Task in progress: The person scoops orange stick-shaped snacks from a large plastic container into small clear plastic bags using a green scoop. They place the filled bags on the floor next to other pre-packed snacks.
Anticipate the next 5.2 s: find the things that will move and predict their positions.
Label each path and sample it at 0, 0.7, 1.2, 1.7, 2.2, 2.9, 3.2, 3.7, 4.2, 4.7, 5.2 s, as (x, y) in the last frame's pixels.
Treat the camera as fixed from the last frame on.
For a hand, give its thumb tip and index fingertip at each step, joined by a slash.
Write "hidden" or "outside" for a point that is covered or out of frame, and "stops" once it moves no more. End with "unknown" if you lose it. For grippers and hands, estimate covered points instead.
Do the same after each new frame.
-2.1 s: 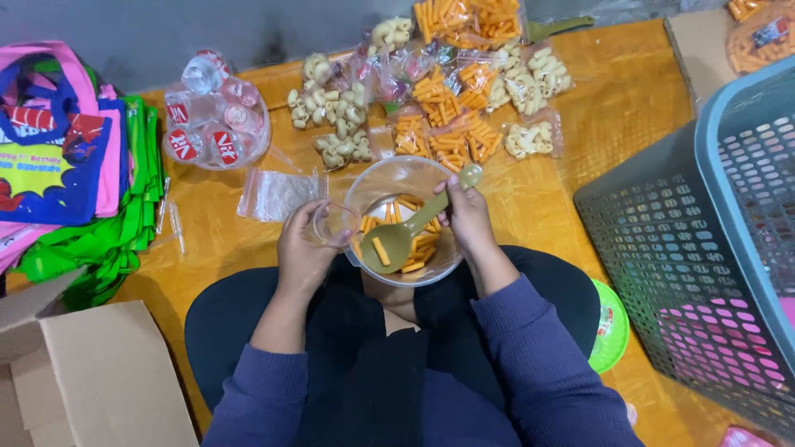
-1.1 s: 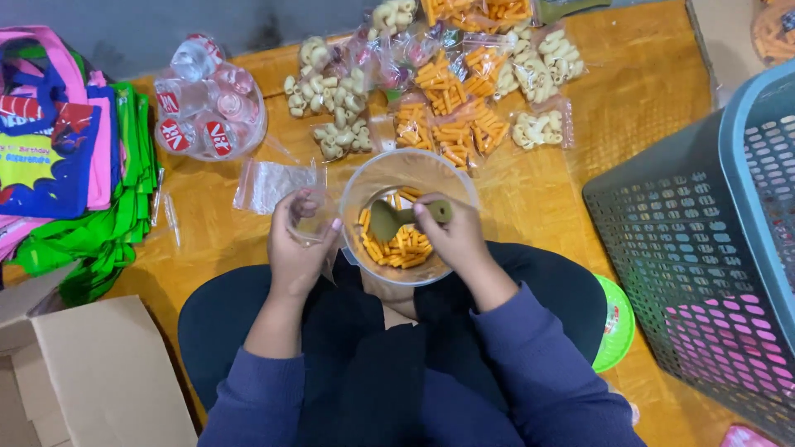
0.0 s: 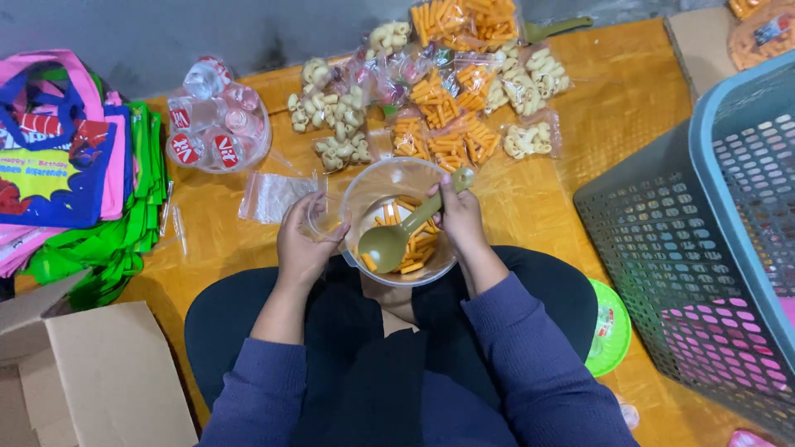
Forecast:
olive green plastic scoop: (410, 225) (416, 231) (396, 216) (380, 225) (403, 224) (413, 231) (419, 206) (383, 223) (402, 222) (440, 192) (426, 185)
small clear plastic zip bag: (325, 220) (345, 226) (323, 221) (322, 220) (327, 221) (336, 227) (334, 226) (305, 217) (310, 217) (336, 222) (330, 220)
left hand: (351, 228)/(321, 191) (360, 238)/(337, 201) (345, 221)/(314, 192) (346, 223)/(316, 194) (346, 228)/(320, 196) (359, 240)/(327, 200) (354, 239)/(321, 202) (332, 221)/(291, 194) (341, 223)/(295, 191) (359, 238)/(326, 195) (359, 230)/(321, 192)
right hand: (447, 176)/(429, 193) (440, 259)/(431, 245) (400, 208)/(402, 205) (380, 226)/(382, 221) (432, 180)/(414, 198) (444, 233)/(425, 231) (424, 206)/(424, 203) (389, 215)/(382, 211) (437, 176)/(421, 194) (516, 161)/(479, 175) (459, 191)/(443, 190)

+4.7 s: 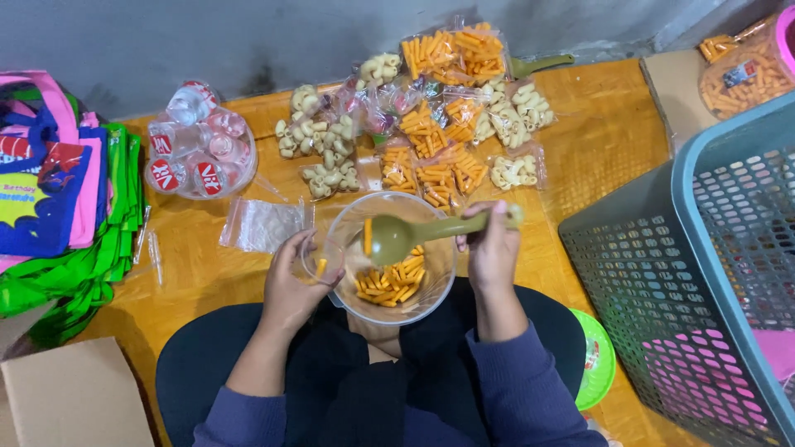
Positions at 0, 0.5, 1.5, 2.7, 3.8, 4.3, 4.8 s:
olive green plastic scoop: (429, 231) (416, 230) (387, 255) (365, 255) (415, 237) (363, 270) (386, 250)
small clear plastic zip bag: (322, 258) (315, 258) (305, 254) (310, 251) (314, 255) (311, 255) (301, 245)
left hand: (345, 275)/(311, 231) (345, 268)/(306, 228) (335, 265)/(293, 223) (339, 262)/(297, 222) (339, 262)/(304, 224) (339, 259)/(306, 224) (327, 251)/(294, 222)
right hand: (505, 203)/(468, 214) (449, 237)/(433, 234) (425, 213)/(407, 230) (363, 253)/(363, 246) (444, 232)/(428, 235) (361, 270)/(358, 267) (419, 207)/(404, 225)

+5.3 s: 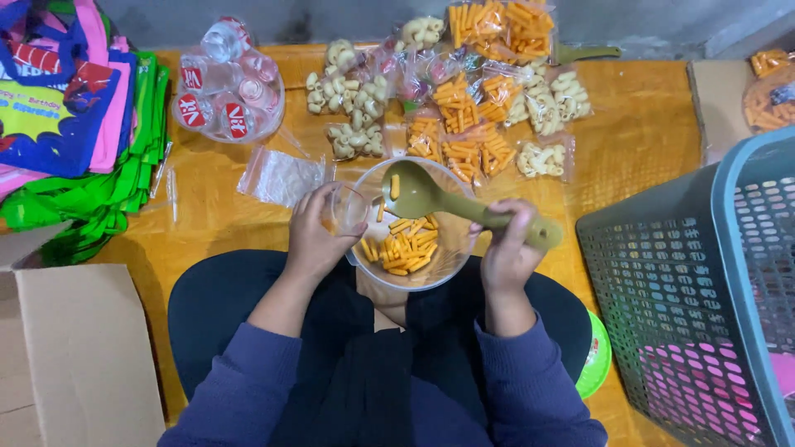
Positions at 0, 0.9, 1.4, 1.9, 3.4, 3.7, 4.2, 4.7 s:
olive green plastic scoop: (457, 206) (384, 236) (414, 223) (471, 208) (417, 225) (454, 208) (444, 203) (400, 211)
right hand: (527, 210)/(490, 209) (386, 230)/(381, 227) (456, 184)/(436, 201) (572, 204)/(522, 205) (471, 180)/(443, 196) (539, 190)/(500, 195) (473, 230)/(453, 222) (409, 203)/(405, 201)

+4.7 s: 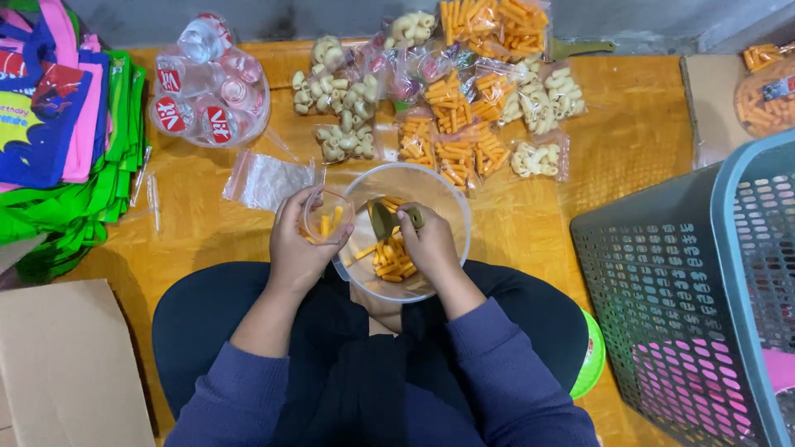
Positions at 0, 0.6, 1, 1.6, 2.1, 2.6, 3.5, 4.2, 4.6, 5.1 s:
olive green plastic scoop: (393, 220) (388, 238) (427, 231) (436, 218) (395, 239) (439, 228) (457, 213) (430, 237) (419, 242) (408, 249)
small clear plastic zip bag: (325, 219) (325, 219) (328, 223) (336, 226) (338, 231) (326, 222) (335, 232) (342, 232) (326, 229) (319, 226)
left hand: (354, 229)/(320, 186) (353, 230)/(319, 189) (353, 237)/(322, 196) (355, 240)/(332, 199) (361, 243)/(340, 207) (344, 227)/(324, 196) (354, 243)/(330, 207) (366, 248)/(338, 205) (335, 215)/(335, 210) (342, 228)/(327, 208)
right hand: (402, 212)/(398, 209) (414, 203)/(403, 214) (498, 193)/(460, 206) (452, 211)/(450, 204) (392, 238)/(388, 233) (498, 181)/(473, 200) (533, 177)/(500, 192) (446, 258)/(449, 251) (415, 248)/(416, 245) (400, 255)/(404, 250)

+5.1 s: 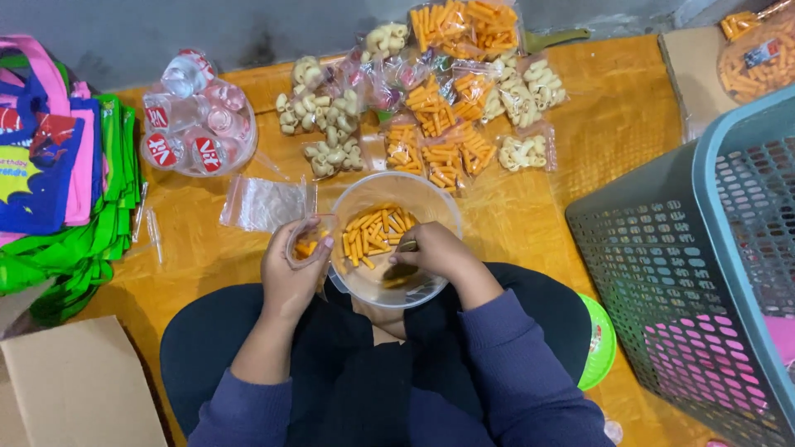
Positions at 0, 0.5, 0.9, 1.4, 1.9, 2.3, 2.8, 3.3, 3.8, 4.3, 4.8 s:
olive green plastic scoop: (402, 255) (394, 241) (422, 221) (410, 245) (397, 249) (388, 258) (416, 224) (407, 237) (395, 224) (392, 240) (443, 217)
small clear plastic zip bag: (311, 242) (309, 243) (315, 242) (326, 241) (320, 241) (317, 232) (301, 227) (320, 237) (318, 233) stops
left hand: (333, 242)/(317, 223) (339, 245)/(312, 219) (346, 249)/(314, 217) (350, 252)/(314, 215) (322, 227)/(328, 217) (344, 238)/(314, 206) (328, 229)/(296, 203) (351, 250)/(309, 207) (345, 239)/(308, 206) (339, 238)/(304, 207) (339, 242)/(302, 211)
right hand: (395, 262)/(399, 256) (424, 200)/(419, 214) (480, 178)/(462, 195) (460, 271)/(441, 263) (396, 257)/(396, 254) (384, 248)/(386, 248) (477, 174)/(457, 196) (464, 272)/(444, 263) (396, 242)/(392, 234) (415, 203)/(404, 216) (517, 167)/(488, 185)

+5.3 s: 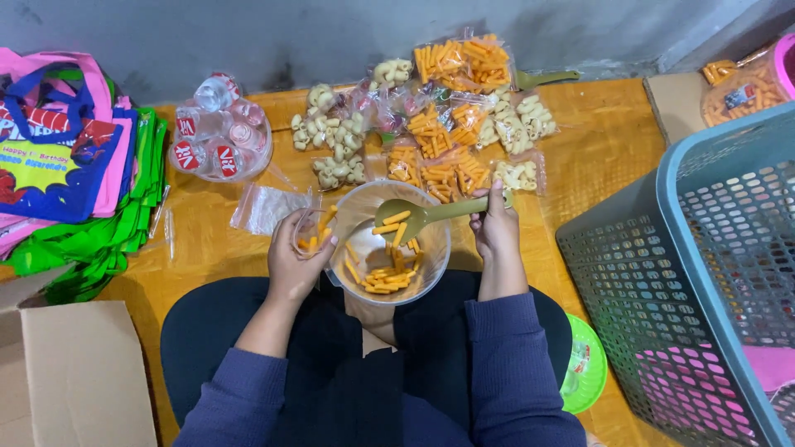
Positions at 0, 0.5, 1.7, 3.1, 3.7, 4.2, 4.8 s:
olive green plastic scoop: (435, 212) (437, 209) (402, 214) (394, 240) (408, 232) (375, 248) (387, 243)
left hand: (335, 240)/(307, 209) (337, 241)/(309, 212) (349, 249)/(315, 211) (337, 244)/(293, 202) (338, 245)/(304, 209) (332, 238)/(299, 204) (328, 237)/(297, 205)
right hand: (499, 181)/(474, 194) (504, 182)/(479, 195) (465, 225)/(445, 232) (447, 192)/(425, 213) (427, 213)/(420, 223) (373, 239)/(372, 239) (440, 192)/(415, 215)

